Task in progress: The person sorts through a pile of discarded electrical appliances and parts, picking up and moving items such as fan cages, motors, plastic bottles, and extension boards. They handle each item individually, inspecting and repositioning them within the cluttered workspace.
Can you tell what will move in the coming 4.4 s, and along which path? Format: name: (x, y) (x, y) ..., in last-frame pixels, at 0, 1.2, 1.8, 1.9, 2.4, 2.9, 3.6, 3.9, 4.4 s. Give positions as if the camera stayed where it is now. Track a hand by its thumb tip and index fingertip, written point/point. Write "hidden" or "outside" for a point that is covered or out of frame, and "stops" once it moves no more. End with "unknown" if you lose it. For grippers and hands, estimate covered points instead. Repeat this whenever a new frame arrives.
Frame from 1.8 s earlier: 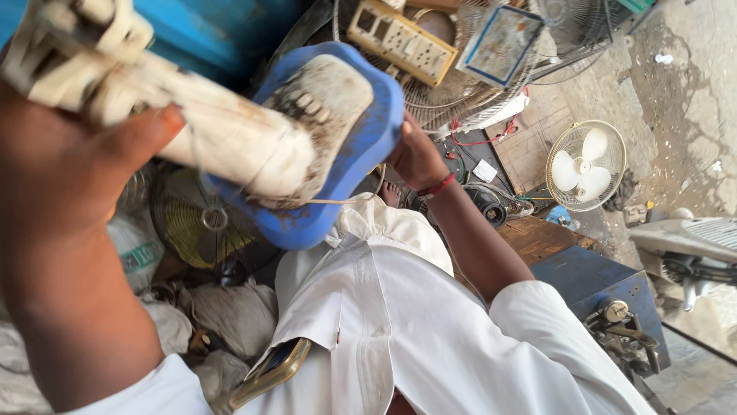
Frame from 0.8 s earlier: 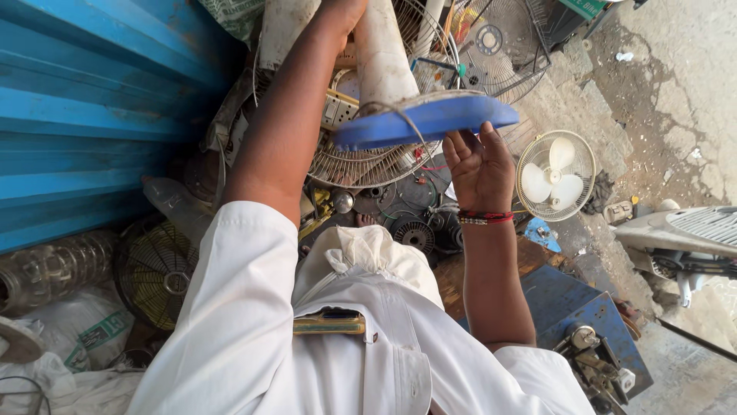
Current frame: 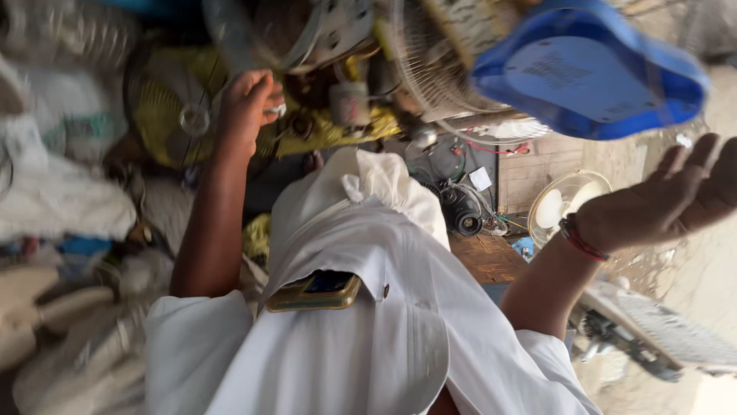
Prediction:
small metal motor part with wires: hidden (304, 131) (325, 141) (343, 122) outside outside hidden hidden hidden
left hand: (269, 78)/(271, 74) (219, 290)/(215, 289) (219, 256)/(221, 255) (219, 245)/(221, 243) (245, 226)/(247, 224) (264, 240)/(267, 238) (259, 267)/(264, 268) (258, 273)/(260, 269) (251, 277)/(256, 274)
right hand: (687, 168)/(726, 154) (302, 147)/(308, 113) (317, 158)/(340, 129) (336, 146)/(364, 107) (488, 24)/outside (518, 18)/outside (398, 65)/(391, 35) (314, 136)/(313, 121) (256, 106)/(279, 63)

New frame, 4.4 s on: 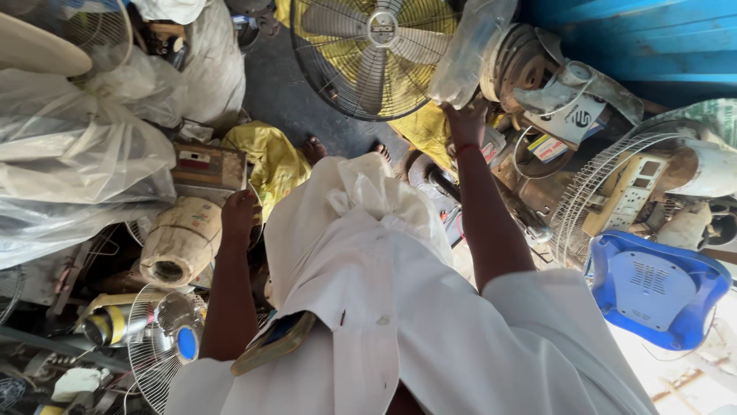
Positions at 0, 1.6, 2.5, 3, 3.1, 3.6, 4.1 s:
white fan stand with blue base: (656, 280) (649, 291) (643, 271) (650, 304) (652, 310) (620, 291) (635, 299)
clear plastic bottle with red neck ring: (470, 52) (418, 74) (409, 76) (415, 76) (420, 79) (442, 88) (515, 105)
left hand: (253, 192)/(254, 190) (448, 132)/(446, 89) (432, 126)/(428, 79) (432, 125)/(429, 77) (436, 125)/(434, 78) (453, 129)/(451, 87) (512, 159)/(512, 100)
right hand: (438, 92)/(478, 85) (636, 290)/(690, 300) (672, 273)/(697, 265) unknown

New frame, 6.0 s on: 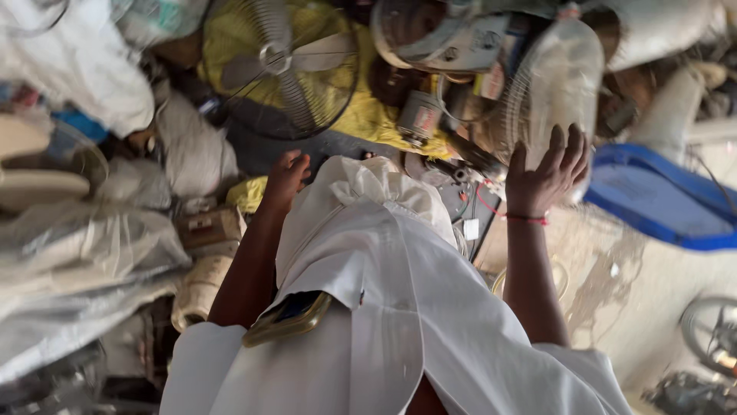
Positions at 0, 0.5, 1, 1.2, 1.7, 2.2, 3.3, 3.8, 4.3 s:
small metal rotor with shaft: hidden hidden hidden hidden hidden hidden (307, 182) (426, 94) hidden
left hand: (306, 156)/(301, 152) (265, 219)/(266, 218) (253, 206)/(258, 205) (259, 207)/(263, 206) (291, 220)/(273, 218) (296, 228)/(278, 229) (291, 222)/(270, 219) (255, 194)/(242, 188) (250, 169)/(250, 168)
right hand: (515, 147)/(550, 126) (375, 112)/(378, 102) (344, 82)/(354, 81) (343, 102)/(343, 104) (311, 161)/(313, 155) (304, 146)/(304, 133) (314, 196)/(302, 191) (401, 124)/(405, 106) unknown

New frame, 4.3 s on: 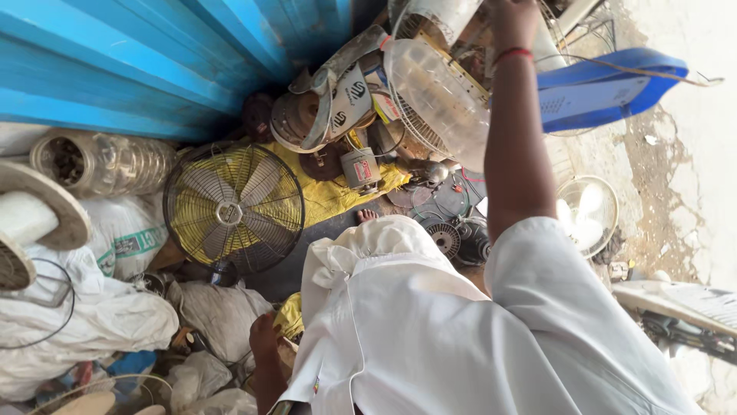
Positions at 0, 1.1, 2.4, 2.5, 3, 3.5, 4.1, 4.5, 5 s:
black wire fan cage with grey blades: (230, 212) (230, 212) (217, 219) (217, 219) (219, 219) (219, 224) (269, 179) (369, 132) (543, 116)
left hand: (269, 306)/(269, 305) (219, 293)/(217, 292) (211, 312)/(216, 313) (218, 304)/(224, 304) (227, 298)/(233, 299) (196, 305)/(211, 308) (191, 244)/(221, 231) (249, 178)/(275, 162) (349, 105)/(362, 97)

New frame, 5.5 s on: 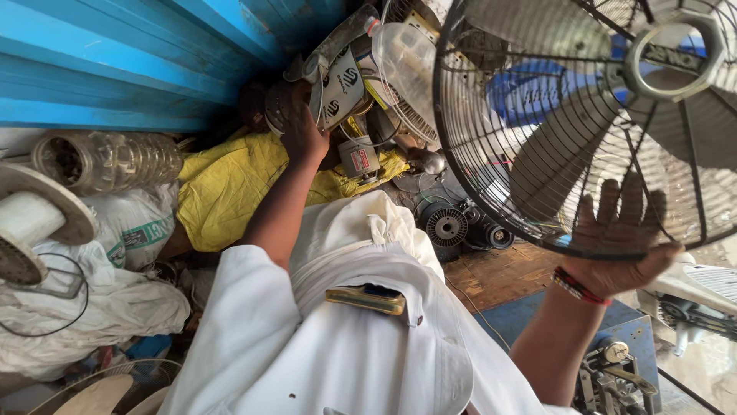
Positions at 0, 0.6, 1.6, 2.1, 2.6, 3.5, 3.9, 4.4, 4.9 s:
black wire fan cage with grey blades: (645, 75) (656, 63) (649, 60) (663, 33) outside outside (454, 33) stops
dusty grey metal fan blade: (317, 67) (310, 45) hidden hidden hidden hidden hidden hidden hidden
left hand: (326, 129)/(300, 93) (309, 67)/(304, 71) unknown
right hand: (679, 249)/(651, 203) (688, 266)/(665, 218) (667, 273)/(655, 220) (666, 259)/(655, 210) (636, 120)/(614, 105) (527, 117)/(524, 105) (511, 232)/(512, 226) (485, 246)/(504, 237) (422, 346)/(420, 335)

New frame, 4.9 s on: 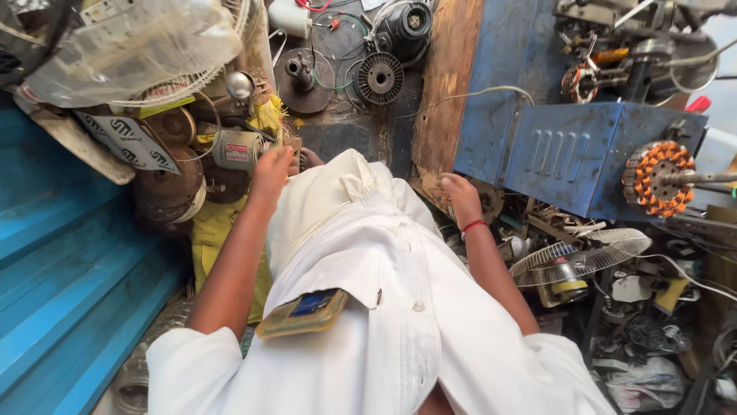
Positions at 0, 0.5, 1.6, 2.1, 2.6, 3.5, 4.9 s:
left hand: (288, 144)/(294, 146) (343, 131)/(373, 135) (416, 151)/(419, 140) (325, 208)/(324, 205) (339, 218)/(336, 212) (363, 141)/(367, 137) (377, 314)/(375, 321)
right hand: (447, 173)/(441, 167) (522, 176)/(482, 150) (413, 231)/(423, 224) (345, 267)/(346, 265) (351, 308)/(354, 311) outside (356, 333)/(369, 334)

